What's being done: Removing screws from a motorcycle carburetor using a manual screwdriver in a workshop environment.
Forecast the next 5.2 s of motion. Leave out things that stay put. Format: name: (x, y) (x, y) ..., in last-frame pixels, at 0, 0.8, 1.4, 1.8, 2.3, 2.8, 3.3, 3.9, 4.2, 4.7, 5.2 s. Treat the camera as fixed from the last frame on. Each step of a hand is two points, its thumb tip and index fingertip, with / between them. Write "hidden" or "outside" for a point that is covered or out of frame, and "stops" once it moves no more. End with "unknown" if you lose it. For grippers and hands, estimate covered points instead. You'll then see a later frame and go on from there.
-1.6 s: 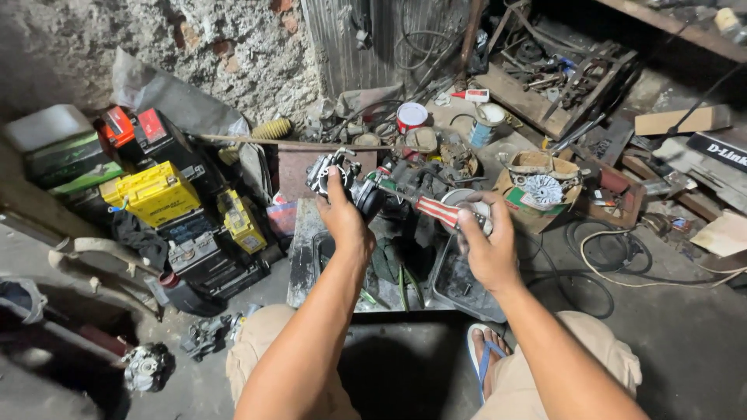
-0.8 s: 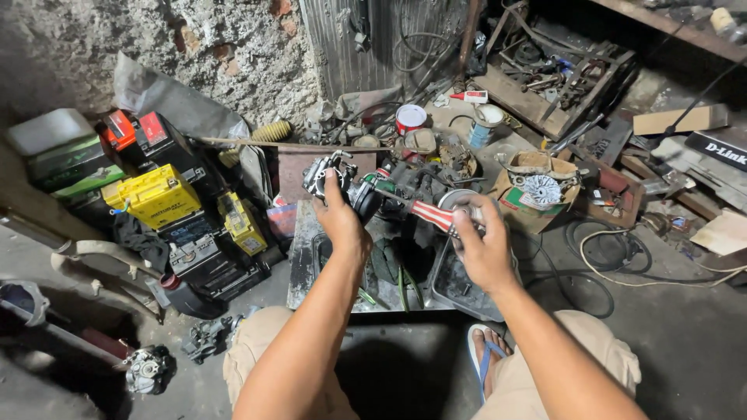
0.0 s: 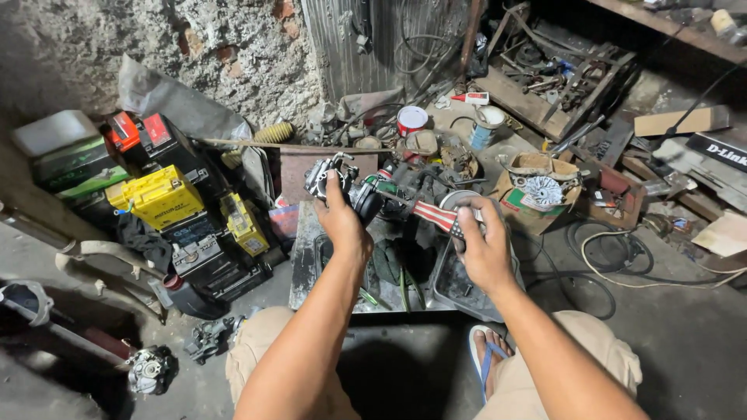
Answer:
right hand: (466, 210)/(459, 206) (468, 210)/(453, 210) (468, 208)/(458, 206) (460, 213)/(465, 199) (463, 207)/(453, 206) (451, 219)/(460, 200) (454, 211)/(459, 197) (451, 222)/(456, 211) (451, 218)/(453, 211) (458, 212)/(451, 204) (467, 212)/(449, 211)

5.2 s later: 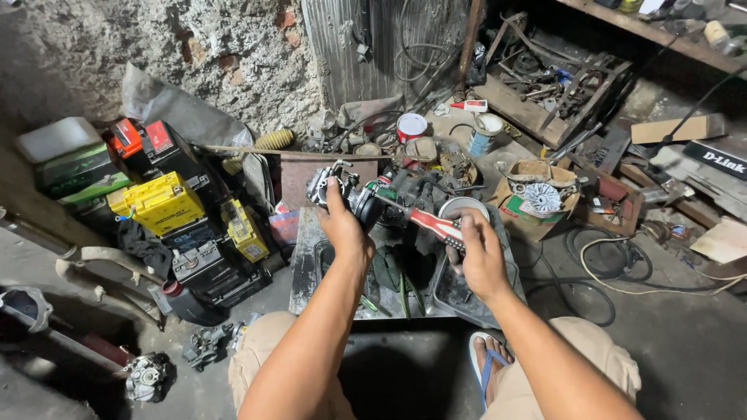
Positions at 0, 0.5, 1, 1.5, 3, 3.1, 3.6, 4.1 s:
right hand: (466, 217)/(448, 217) (439, 229)/(459, 209) (470, 213)/(453, 214) (451, 223)/(453, 211) (470, 215)/(453, 215) (446, 228)/(459, 209) (459, 219)/(455, 210) (462, 216)/(452, 214)

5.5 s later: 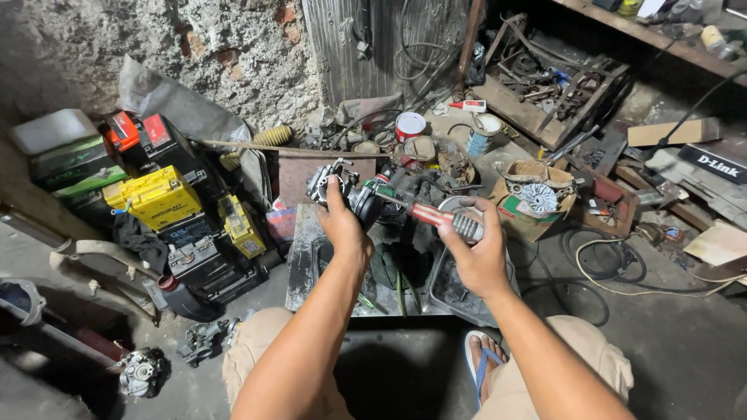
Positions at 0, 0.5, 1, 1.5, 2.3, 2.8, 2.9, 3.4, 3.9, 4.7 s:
right hand: (442, 225)/(464, 200) (447, 221)/(460, 199) (462, 212)/(445, 210) (448, 224)/(464, 205) (463, 215)/(454, 211) (457, 216)/(455, 209) (457, 217)/(453, 209) (459, 217)/(461, 206) (447, 224)/(462, 207) (441, 226)/(462, 205)

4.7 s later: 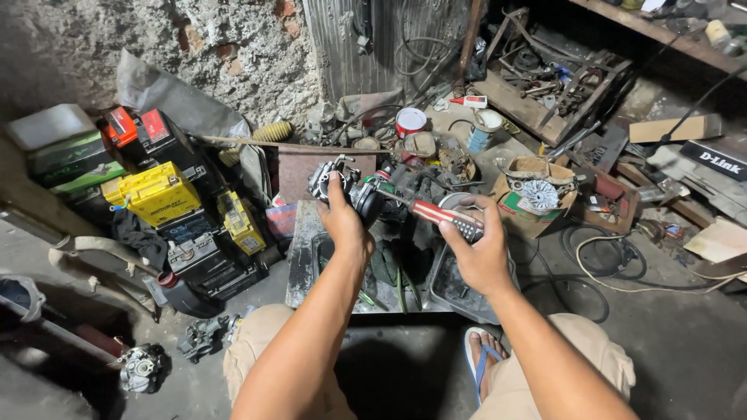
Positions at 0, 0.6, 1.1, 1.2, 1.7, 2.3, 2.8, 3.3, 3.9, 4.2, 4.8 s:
right hand: (442, 223)/(463, 202) (447, 221)/(468, 200) (471, 211)/(453, 214) (461, 215)/(455, 207) (471, 210)/(458, 213) (468, 212)/(461, 208) (456, 215)/(462, 203) (449, 225)/(467, 203) (471, 216)/(462, 208) (472, 211)/(461, 207) (466, 210)/(454, 210)

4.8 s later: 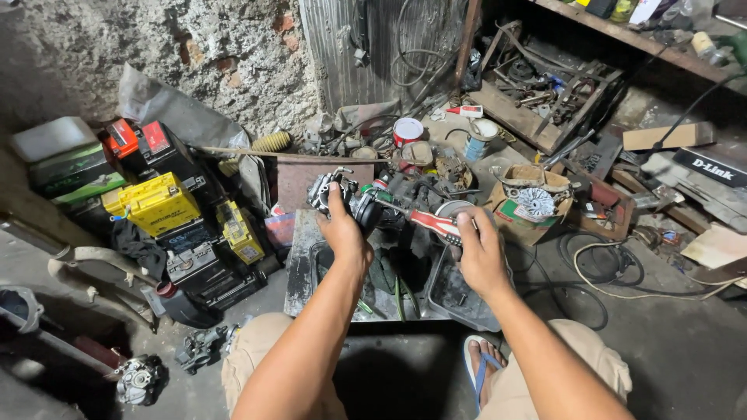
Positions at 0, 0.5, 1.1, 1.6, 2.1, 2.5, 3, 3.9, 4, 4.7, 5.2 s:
right hand: (461, 216)/(449, 217) (468, 218)/(453, 216) (458, 220)/(452, 216) (455, 220)/(455, 213) (449, 227)/(465, 206) (468, 216)/(454, 218) (452, 223)/(455, 214) (469, 219)/(457, 212) (450, 226)/(462, 203) (458, 219)/(457, 210) (444, 228)/(463, 207)

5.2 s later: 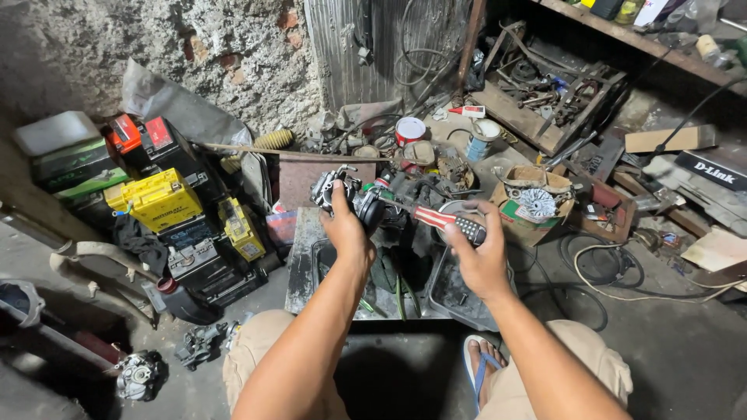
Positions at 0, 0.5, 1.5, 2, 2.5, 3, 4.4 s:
left hand: (332, 194)/(328, 213) (333, 194)/(329, 212) (332, 194)/(328, 212) (332, 196)/(329, 212) (333, 195)/(330, 211) (332, 196)/(328, 213) (331, 180)/(336, 200)
right hand: (447, 227)/(466, 206) (449, 227)/(468, 205) (465, 218)/(456, 212) (459, 220)/(458, 210) (451, 227)/(466, 206) (466, 216)/(460, 211) (447, 224)/(454, 215)

